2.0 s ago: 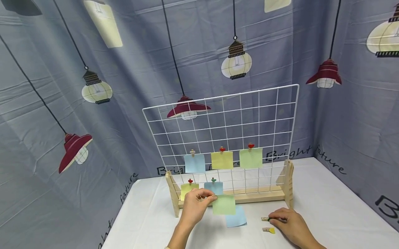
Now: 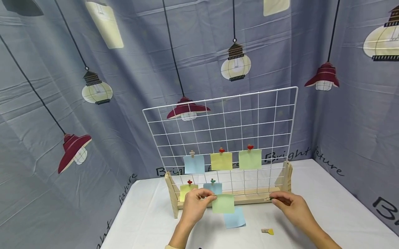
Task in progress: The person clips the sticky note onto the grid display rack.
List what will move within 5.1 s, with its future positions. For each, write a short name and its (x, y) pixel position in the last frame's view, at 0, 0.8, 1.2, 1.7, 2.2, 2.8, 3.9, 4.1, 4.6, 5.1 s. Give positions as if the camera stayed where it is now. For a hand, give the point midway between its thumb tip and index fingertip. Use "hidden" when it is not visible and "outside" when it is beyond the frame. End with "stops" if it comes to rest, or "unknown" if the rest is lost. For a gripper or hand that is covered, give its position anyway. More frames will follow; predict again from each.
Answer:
green sticky note: (223, 203) (231, 200) (234, 198) (237, 197) (238, 193) stops
wooden clip with green decoration: (269, 199) (259, 192) (254, 190) (249, 185) (246, 181) (243, 179) (238, 179) stops
left hand: (221, 197) (228, 192) (231, 191) (234, 189) (235, 186) (235, 185) (236, 184) (235, 184) (236, 186) (236, 190)
right hand: (276, 198) (265, 192) (260, 186) (257, 183) (253, 179) (250, 178) (244, 178) (244, 178) (250, 180) (254, 186)

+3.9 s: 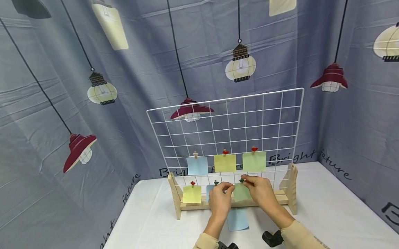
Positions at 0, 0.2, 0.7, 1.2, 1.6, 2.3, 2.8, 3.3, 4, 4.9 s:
left hand: (239, 186) (239, 186) (239, 188) (240, 193) (236, 196) (221, 199) (225, 205) (232, 212) (236, 215) (235, 214)
right hand: (248, 180) (248, 180) (253, 182) (258, 188) (266, 195) (284, 202) (284, 203) (285, 204) stops

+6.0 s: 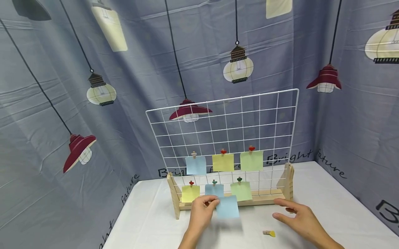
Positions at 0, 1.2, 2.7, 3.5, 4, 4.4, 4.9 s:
blue sticky note: (228, 207) (227, 205) (231, 206) (245, 208) (255, 206) (263, 200) (266, 196)
wooden clip with yellow decoration: (269, 233) (269, 232) (272, 222) (274, 209) (275, 200) (273, 192) (271, 184)
left hand: (225, 200) (224, 198) (229, 199) (242, 201) (252, 198) (259, 193) (261, 189)
right hand: (278, 208) (274, 227) (279, 223) (280, 207) (280, 198) (280, 190) (279, 183)

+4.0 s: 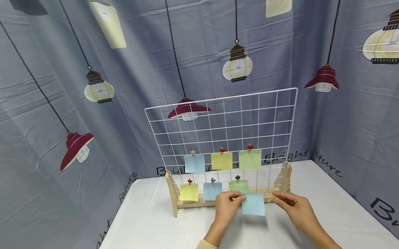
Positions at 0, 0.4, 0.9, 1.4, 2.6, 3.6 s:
blue sticky note: (253, 204) (260, 198) (264, 194) (265, 191) (263, 189) (263, 187)
wooden clip with yellow decoration: (272, 198) (270, 190) (269, 183) (268, 178) (264, 178) (264, 178)
left hand: (251, 196) (257, 191) (259, 187) (261, 185) (260, 183) (259, 187)
right hand: (278, 196) (277, 188) (277, 181) (275, 178) (270, 175) (274, 183)

